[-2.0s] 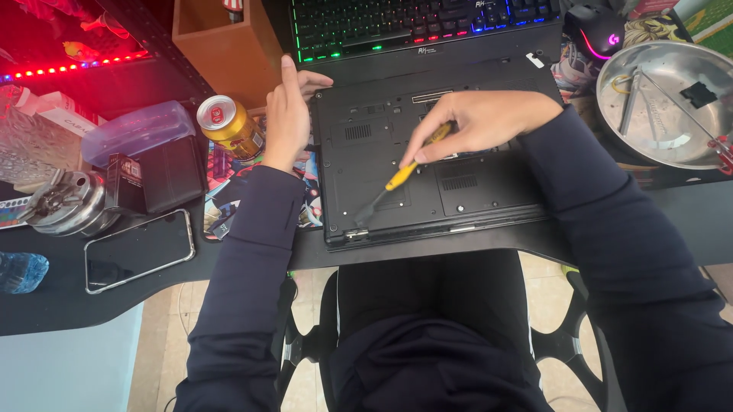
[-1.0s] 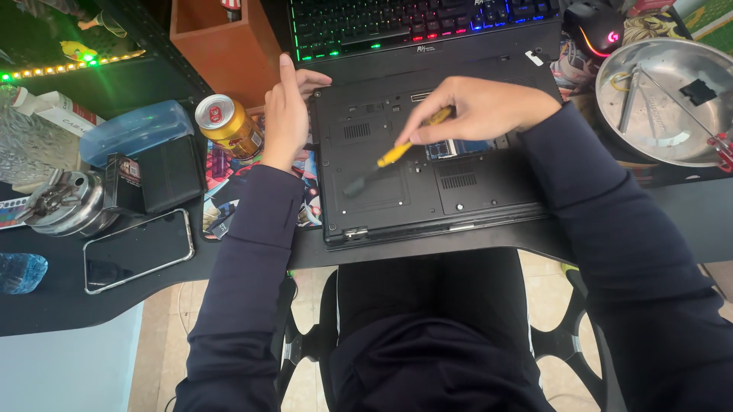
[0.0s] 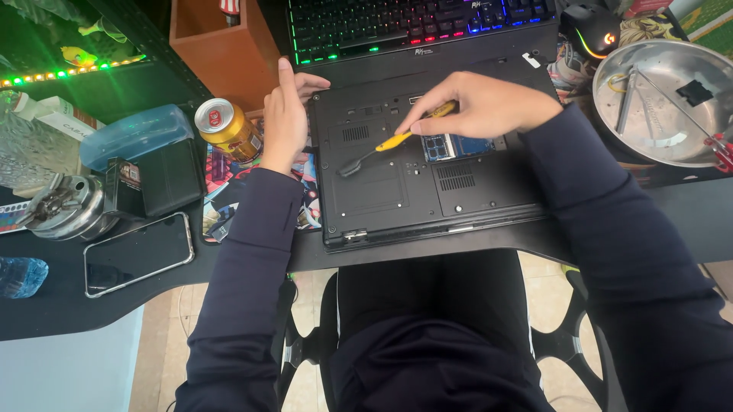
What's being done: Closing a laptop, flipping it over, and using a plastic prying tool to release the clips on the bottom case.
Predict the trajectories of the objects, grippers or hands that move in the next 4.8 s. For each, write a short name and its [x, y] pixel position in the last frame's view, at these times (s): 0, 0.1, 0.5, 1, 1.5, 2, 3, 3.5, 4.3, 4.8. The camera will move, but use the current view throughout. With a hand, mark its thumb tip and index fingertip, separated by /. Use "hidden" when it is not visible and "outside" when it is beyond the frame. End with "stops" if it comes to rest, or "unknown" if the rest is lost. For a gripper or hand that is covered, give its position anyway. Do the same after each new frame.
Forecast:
yellow-handled brush: [396, 140] [396, 133] [408, 135] [413, 139] [415, 135] [411, 162] [427, 189] [422, 156] [422, 131] [428, 141]
right hand: [411, 127]/[396, 132] [414, 127]/[398, 131] [427, 130]/[410, 133] [431, 129]/[414, 133] [433, 130]/[415, 131] [432, 155]/[413, 160] [441, 172]/[422, 178] [439, 151]/[422, 156] [441, 125]/[424, 126] [446, 134]/[430, 138]

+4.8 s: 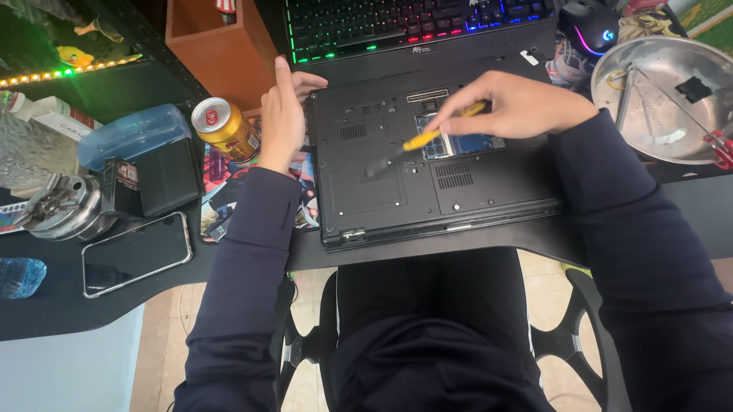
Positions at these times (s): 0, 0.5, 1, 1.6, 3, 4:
yellow-handled brush: [424, 138] [434, 168] [437, 166] [432, 119] [439, 95] [442, 108]
right hand: [442, 131]/[426, 135] [451, 153]/[432, 160] [455, 153]/[438, 159] [453, 117]/[435, 121] [459, 87]/[444, 89] [462, 108]/[443, 111]

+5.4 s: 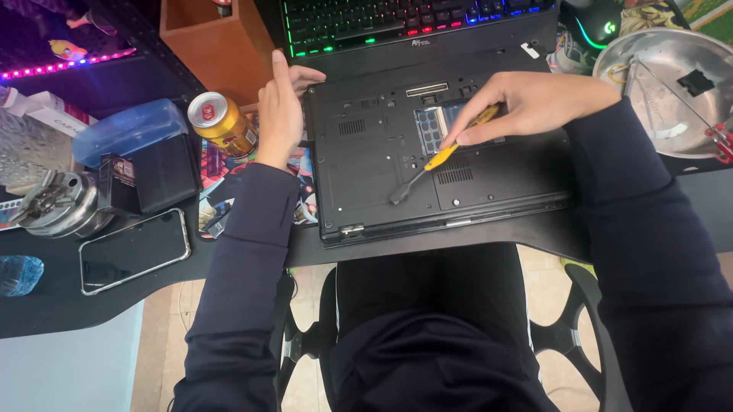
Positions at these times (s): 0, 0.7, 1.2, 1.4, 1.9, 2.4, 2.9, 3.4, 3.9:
yellow-handled brush: [442, 156] [470, 162] [462, 119] [462, 115] [454, 104] [449, 86] [447, 78] [452, 67] [457, 77]
right hand: [465, 146]/[446, 152] [485, 145]/[469, 154] [481, 111]/[464, 118] [481, 106]/[463, 111] [472, 95]/[454, 99] [466, 82]/[451, 83] [465, 75]/[453, 76] [469, 68]/[456, 68] [475, 69]/[461, 70]

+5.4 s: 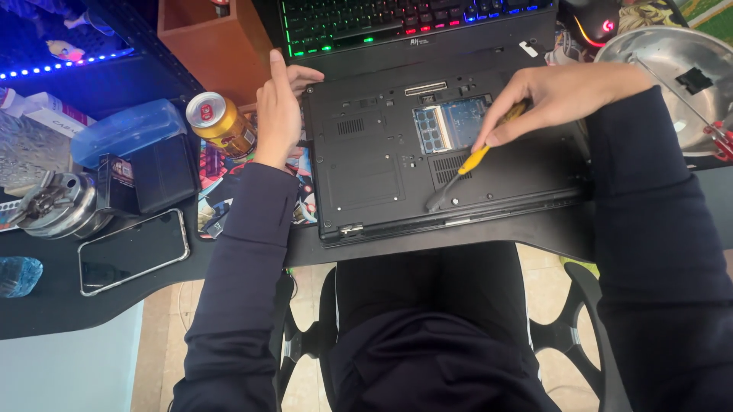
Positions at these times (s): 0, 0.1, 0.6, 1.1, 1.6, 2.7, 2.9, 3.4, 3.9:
yellow-handled brush: [474, 159] [471, 154] [460, 106] [461, 68] [468, 61] [471, 75] [483, 71] [480, 73] [476, 75]
right hand: [494, 142]/[476, 152] [491, 139]/[476, 149] [480, 94]/[464, 96] [479, 65]/[469, 68] [487, 56]/[478, 59] [490, 73]/[478, 69] [503, 69]/[492, 68] [499, 68]/[489, 69] [494, 70]/[482, 70]

